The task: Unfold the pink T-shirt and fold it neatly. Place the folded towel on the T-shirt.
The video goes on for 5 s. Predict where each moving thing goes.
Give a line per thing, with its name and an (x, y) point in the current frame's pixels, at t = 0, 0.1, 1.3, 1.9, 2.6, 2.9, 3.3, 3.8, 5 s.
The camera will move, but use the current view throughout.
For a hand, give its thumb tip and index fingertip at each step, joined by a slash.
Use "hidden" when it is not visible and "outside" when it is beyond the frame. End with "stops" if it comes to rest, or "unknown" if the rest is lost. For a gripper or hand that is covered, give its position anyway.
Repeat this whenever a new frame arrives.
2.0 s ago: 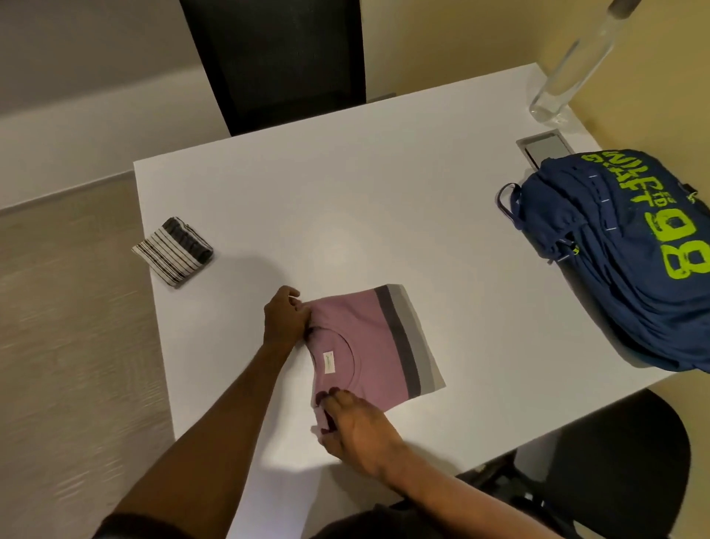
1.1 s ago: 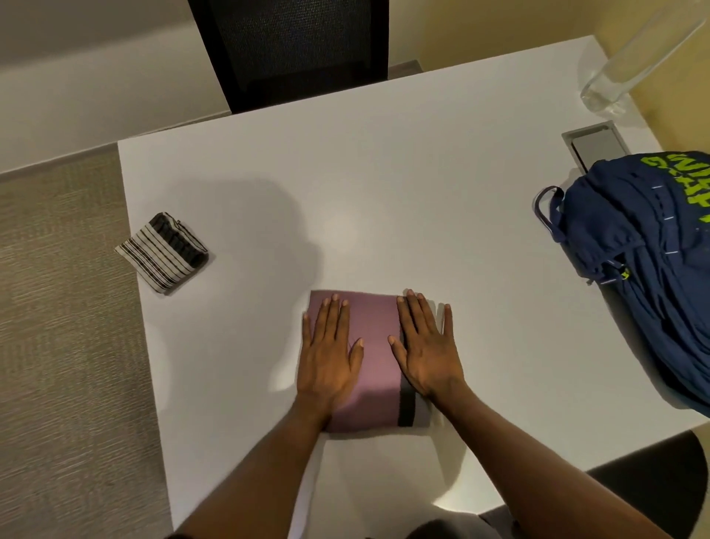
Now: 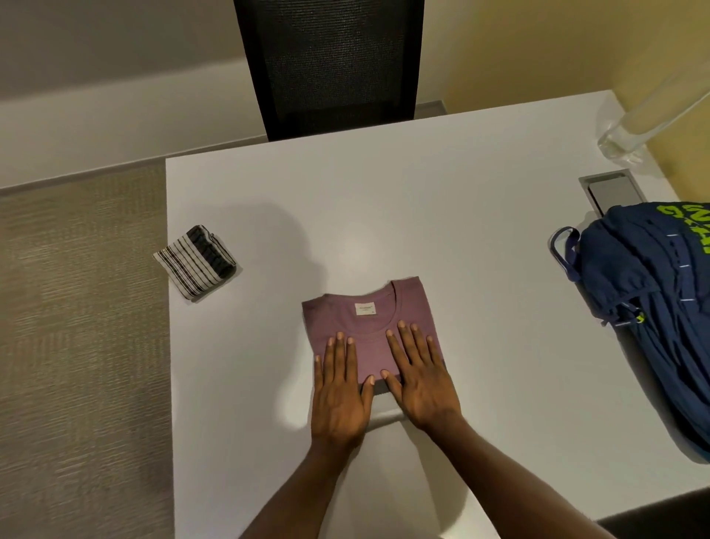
pink T-shirt with grey stripes: (374, 351) (382, 339) (396, 313) (396, 313) (396, 313) (396, 313) (396, 313) (396, 313) (321, 330)
black-and-white striped towel: (196, 262) (196, 262) (192, 262) (199, 268) (301, 308) (366, 340) (386, 325) (382, 323) (313, 321)
left hand: (369, 375)/(348, 341) (378, 362)/(355, 330) (277, 367)/(260, 339) (276, 368)/(260, 340) (269, 341)/(278, 335) (346, 337)/(348, 328) (372, 328)/(359, 317) (399, 333)/(383, 303) (354, 348)/(320, 308)
right hand: (388, 368)/(398, 330) (396, 356)/(407, 320) (198, 268)/(223, 251) (198, 270)/(213, 265) (316, 315)/(326, 302) (383, 332)/(381, 323) (417, 319)/(426, 307) (402, 344)/(398, 308) (406, 405)/(410, 361)

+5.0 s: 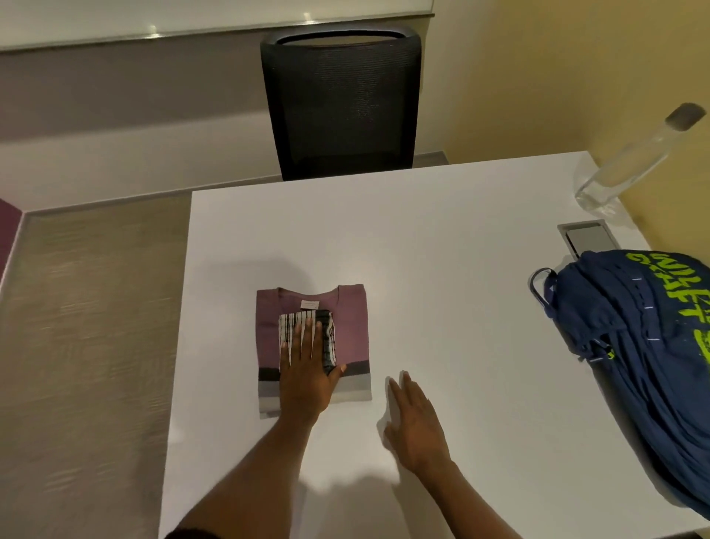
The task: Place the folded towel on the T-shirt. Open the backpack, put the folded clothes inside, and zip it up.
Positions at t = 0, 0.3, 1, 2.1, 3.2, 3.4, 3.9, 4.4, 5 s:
pink T-shirt with grey stripes: (314, 349) (258, 336) (243, 327) stops
black-and-white striped towel: (307, 339) (250, 328) (231, 325) stops
blue backpack with green lettering: (646, 356) (646, 356) (646, 356) (695, 374) (622, 373) (573, 372) (449, 356) (438, 357) (434, 348)
left hand: (342, 365)/(313, 326) (287, 348)/(257, 312) (290, 393)/(255, 360) (638, 355)/(589, 342) (576, 361)/(546, 354) (525, 359)/(498, 353) (406, 348)/(381, 339) (386, 347)/(360, 333) (519, 320)/(494, 321)
right hand: (386, 422)/(393, 381) (398, 461)/(395, 417) (407, 486)/(405, 434) outside (659, 345)/(688, 320) (608, 338)/(635, 313) (499, 311)/(505, 294) (521, 318)/(516, 310) (513, 302)/(498, 286)

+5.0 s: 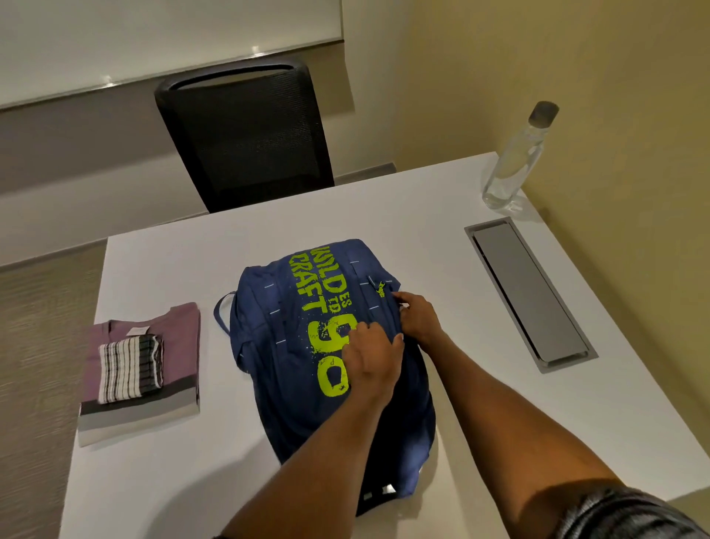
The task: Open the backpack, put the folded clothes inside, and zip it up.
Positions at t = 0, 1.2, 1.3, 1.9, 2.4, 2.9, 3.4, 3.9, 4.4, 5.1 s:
blue backpack with green lettering: (331, 367) (337, 372) (337, 376) (334, 380) (334, 376) (332, 384) (329, 406) (313, 424) (301, 437) (290, 436)
left hand: (397, 331)/(378, 333) (384, 341)/(381, 353) (384, 342)/(381, 353) (381, 342)/(379, 353) (383, 343)/(381, 353) (385, 349)/(382, 358) (383, 359)/(379, 369) (372, 363)/(365, 373) (373, 448)/(376, 438) (363, 455)/(351, 455)
right hand: (405, 311)/(393, 297) (416, 307)/(406, 308) (421, 311)/(407, 313) (403, 308)/(398, 297) (403, 315)/(403, 317) (423, 352)/(424, 349) (437, 399)/(426, 401) (394, 472)/(392, 480) (386, 448)/(383, 457) (394, 430)/(388, 427)

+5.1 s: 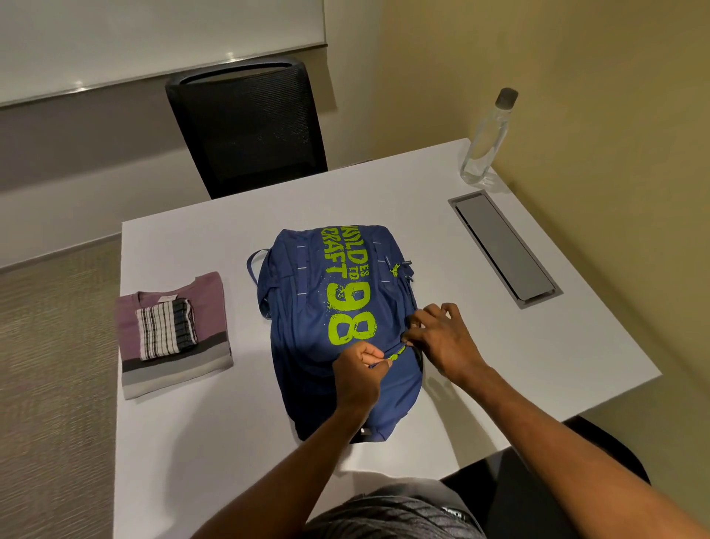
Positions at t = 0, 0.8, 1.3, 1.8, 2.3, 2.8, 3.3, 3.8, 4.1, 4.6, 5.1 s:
blue backpack with green lettering: (343, 329) (350, 327) (349, 327) (352, 325) (351, 325) (353, 329) (356, 315) (355, 324) (356, 327) (350, 326) (352, 322)
left hand: (391, 361)/(382, 361) (332, 375)/(329, 367) (294, 356)/(287, 352) (275, 304)/(270, 299) (299, 324)/(314, 281) (299, 294)/(307, 268) (281, 240)/(287, 249) (317, 234)/(311, 219) (314, 235)/(308, 229) (281, 262)/(272, 244) (176, 312)/(160, 298)
right hand: (412, 343)/(407, 341) (358, 373)/(347, 349) (342, 352)/(348, 355) (347, 346)/(351, 351) (352, 314)/(352, 313) (414, 310)/(405, 281) (386, 232)/(389, 233) (360, 235)/(359, 221) (358, 235)/(361, 224) (307, 246)/(317, 228) (202, 297)/(217, 275)

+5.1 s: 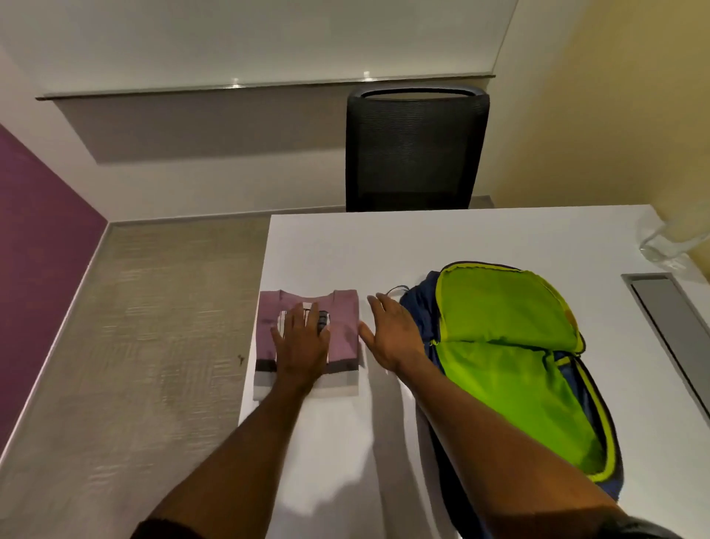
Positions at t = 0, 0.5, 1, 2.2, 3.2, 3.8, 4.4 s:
pink T-shirt with grey stripes: (308, 345) (305, 343) (312, 366) (559, 361) (573, 413) (572, 412) (573, 397)
black-and-white striped towel: (303, 327) (303, 338) (312, 361) (516, 345) (526, 404) (515, 391) (507, 383)
left hand: (323, 329)/(308, 308) (294, 344)/(255, 338) (302, 371)/(290, 370) (489, 355)/(470, 303) (489, 395)/(466, 360) (494, 363)/(472, 351) (492, 392)/(483, 361)
right hand: (357, 324)/(370, 302) (317, 336)/(355, 325) (327, 356)/(348, 360) (542, 357)/(554, 324) (544, 404)/(556, 380) (521, 371)/(523, 358) (508, 394)/(506, 366)

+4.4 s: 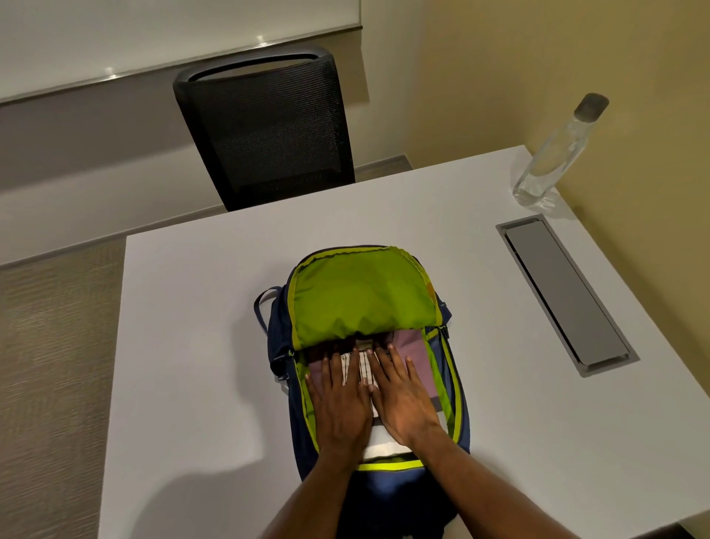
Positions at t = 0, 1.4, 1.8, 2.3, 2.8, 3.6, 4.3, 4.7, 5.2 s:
pink T-shirt with grey stripes: (377, 398) outside outside hidden hidden hidden hidden hidden hidden
black-and-white striped towel: (364, 376) (374, 395) hidden hidden hidden hidden hidden hidden hidden
blue backpack with green lettering: (373, 389) (377, 408) (372, 418) (370, 409) (364, 410) (360, 397) (365, 393) (363, 395) (361, 405)
left hand: (359, 384)/(351, 353) (283, 342)/(296, 342) (313, 393)/(307, 392) (327, 454)/(310, 424) (282, 386)/(281, 372) (275, 369)/(276, 368) (301, 351)/(283, 356) (297, 351)/(278, 353) (298, 381)/(290, 396)
right hand: (373, 383)/(374, 353) (463, 315)/(446, 317) (463, 356)/(452, 362) (450, 434)/(464, 415) (377, 403)/(390, 384) (278, 358)/(292, 367) (298, 378)/(300, 372) (301, 409)/(309, 407) (315, 468)/(322, 472)

